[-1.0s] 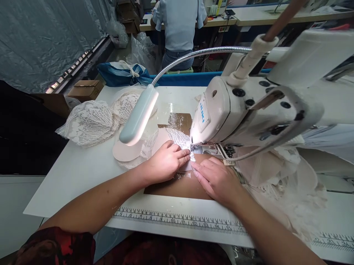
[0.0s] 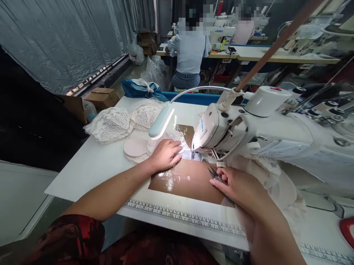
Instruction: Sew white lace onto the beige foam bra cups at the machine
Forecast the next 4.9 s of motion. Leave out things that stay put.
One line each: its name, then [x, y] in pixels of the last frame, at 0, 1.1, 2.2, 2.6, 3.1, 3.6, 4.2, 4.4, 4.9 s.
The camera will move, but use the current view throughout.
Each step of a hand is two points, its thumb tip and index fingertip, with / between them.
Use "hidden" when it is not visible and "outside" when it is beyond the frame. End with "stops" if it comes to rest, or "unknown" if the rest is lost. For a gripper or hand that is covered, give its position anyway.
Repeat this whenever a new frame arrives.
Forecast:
beige foam bra cup with white lace: [168, 144] [177, 186] [182, 203] [181, 204] [181, 205] [183, 204] [182, 201] [183, 202] [182, 199]
dark metal thread snips: [216, 175] [204, 173] [201, 182] [200, 182] [199, 180] [200, 181] [202, 180] [202, 182] [204, 183]
left hand: [182, 155]/[184, 148] [180, 168]/[178, 165] [194, 184]/[189, 189] [194, 186]/[186, 190] [195, 186]/[181, 188] [179, 183]/[179, 180] [160, 176]/[155, 176] [166, 193]/[160, 188] [179, 177]/[174, 179]
right hand: [214, 178]/[219, 179] [210, 180]/[201, 171] [194, 183]/[190, 180] [194, 182]/[192, 182] [191, 179]/[191, 181] [193, 182]/[194, 185] [195, 182]/[196, 186] [195, 183]/[195, 186] [195, 185]/[196, 188]

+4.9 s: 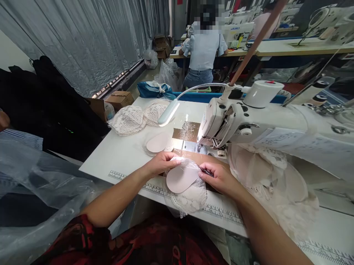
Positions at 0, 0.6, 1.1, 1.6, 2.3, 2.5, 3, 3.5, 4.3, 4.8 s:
beige foam bra cup with white lace: [185, 183] [194, 187] [193, 183] [189, 181] [188, 179] [190, 179] [192, 174] [192, 172] stops
dark metal thread snips: [206, 172] [207, 165] [207, 165] [197, 180] [195, 177] [202, 168] [201, 173] [208, 170] [210, 168] [231, 187]
left hand: [183, 162]/[179, 166] [196, 164]/[196, 168] [196, 161]/[193, 163] [191, 162]/[186, 161] [194, 159]/[189, 158] [194, 158]/[190, 158] [189, 155]/[186, 170] [194, 158]/[191, 169] [195, 160]/[195, 172] [191, 155]/[191, 165]
right hand: [198, 172]/[200, 175] [199, 162]/[200, 167] [197, 163]/[200, 166] [200, 171]/[196, 175] [199, 173]/[191, 169] [196, 167]/[196, 163] [205, 169]/[198, 165] [201, 167]/[198, 165] [202, 163]/[201, 165] [214, 183]/[214, 194]

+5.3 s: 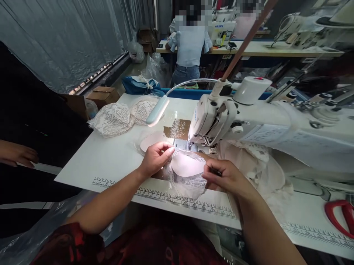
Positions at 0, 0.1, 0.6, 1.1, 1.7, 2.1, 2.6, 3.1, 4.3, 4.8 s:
beige foam bra cup with white lace: [188, 169] [188, 169] [186, 178] [182, 179] [203, 182] [202, 185] [203, 187] [201, 188] [202, 193] [201, 193]
beige foam bra cup with white lace: [152, 141] [152, 141] [152, 141] [154, 146] [162, 165] [165, 173] [168, 178] stops
dark metal thread snips: [215, 172] [213, 160] [206, 160] [188, 175] [198, 161] [190, 161] [190, 158] [187, 163] [189, 161] [184, 161]
left hand: [174, 148]/[174, 150] [179, 152]/[178, 146] [189, 152]/[186, 158] [165, 137]/[163, 126] [169, 147]/[166, 150] [174, 160]/[178, 149] [181, 164]/[182, 165] [182, 165]/[176, 170] [178, 163]/[177, 164] [180, 162]/[179, 166]
right hand: [201, 174]/[207, 177] [200, 163]/[205, 164] [198, 162]/[197, 168] [190, 173]/[181, 167] [188, 165]/[187, 155] [182, 161]/[183, 167] [188, 157]/[183, 156] [183, 163]/[181, 165] [182, 159]/[180, 159] [181, 161]/[179, 162]

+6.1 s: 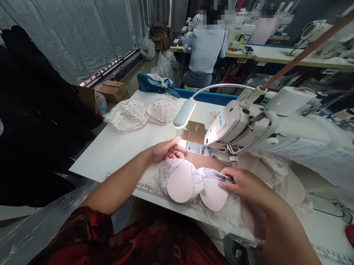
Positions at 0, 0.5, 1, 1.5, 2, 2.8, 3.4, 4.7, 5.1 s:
beige foam bra cup with white lace: [215, 193] [190, 176] [164, 106] [160, 106] [160, 106] [160, 106] hidden hidden hidden
beige foam bra cup with white lace: [179, 183] [155, 176] [116, 114] [131, 113] [131, 113] [131, 113] hidden hidden hidden
dark metal thread snips: [226, 178] [206, 170] [163, 122] [231, 190] [267, 221] [229, 206] [199, 193] [248, 200] [248, 200]
beige foam bra cup with white lace: hidden hidden hidden hidden [258, 210] [197, 214] [181, 221] [219, 195] [204, 215]
beige foam bra cup with white lace: hidden hidden hidden hidden hidden hidden [180, 172] [148, 153] [149, 155]
left hand: [182, 140]/[187, 154] [165, 162]/[160, 161] [132, 118]/[135, 111] [153, 147]/[155, 137] [271, 213]/[259, 196] [201, 197]/[203, 182] [199, 227]/[208, 199] [167, 186]/[173, 167] [173, 202]/[176, 204]
right hand: [219, 180]/[221, 180] [198, 171]/[190, 166] [161, 122]/[154, 115] [229, 190]/[220, 182] [265, 221]/[259, 214] unknown

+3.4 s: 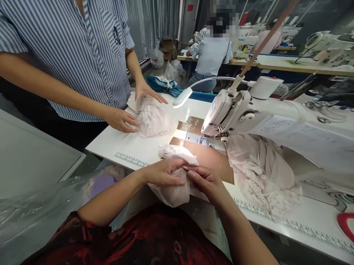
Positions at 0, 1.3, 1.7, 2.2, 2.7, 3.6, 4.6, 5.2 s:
dark metal thread snips: [192, 166] [237, 171] stops
beige foam bra cup with white lace: [175, 184] [209, 168] [194, 181] [196, 189] [195, 178] [190, 179] hidden [184, 140]
beige foam bra cup with white lace: [178, 154] [152, 139] [152, 141] [152, 141] [152, 141] [152, 141] hidden [132, 104]
left hand: [189, 184]/[199, 169] [166, 161]/[171, 147] [170, 172]/[172, 177] [190, 185]/[196, 175] [189, 175]/[193, 174] [198, 168]/[196, 170] unknown
right hand: [189, 172]/[183, 176] [192, 189]/[187, 188] [214, 181]/[219, 181] [195, 190]/[195, 182] [210, 173]/[201, 177] [201, 167]/[198, 173] [213, 159]/[208, 164] [205, 151]/[198, 154]

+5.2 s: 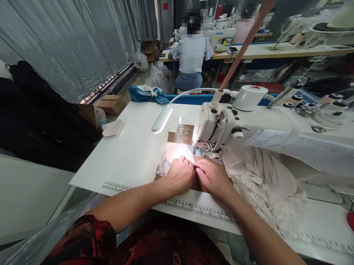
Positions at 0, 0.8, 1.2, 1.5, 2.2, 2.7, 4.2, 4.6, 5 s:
beige foam bra cup with white lace: [177, 157] [176, 162] [181, 164] [181, 161] [181, 154] [178, 155] [130, 149] stops
beige foam bra cup with white lace: [113, 129] [125, 132] [132, 134] [132, 134] [132, 134] [132, 134] [222, 175] [193, 187] [181, 219]
left hand: [192, 173]/[191, 173] [137, 142]/[132, 136] [183, 160]/[189, 159] [193, 160]/[195, 158] [193, 155]/[196, 151] [185, 157]/[186, 148] [162, 185]/[167, 161] [151, 179]/[158, 176] [167, 217]/[174, 180]
right hand: [200, 168]/[193, 170] [203, 174]/[192, 171] [203, 171]/[193, 168] [204, 167]/[194, 160] [207, 167]/[195, 159] [204, 164]/[196, 158] [192, 203]/[194, 208] [201, 204]/[204, 212] [175, 224]/[180, 214]

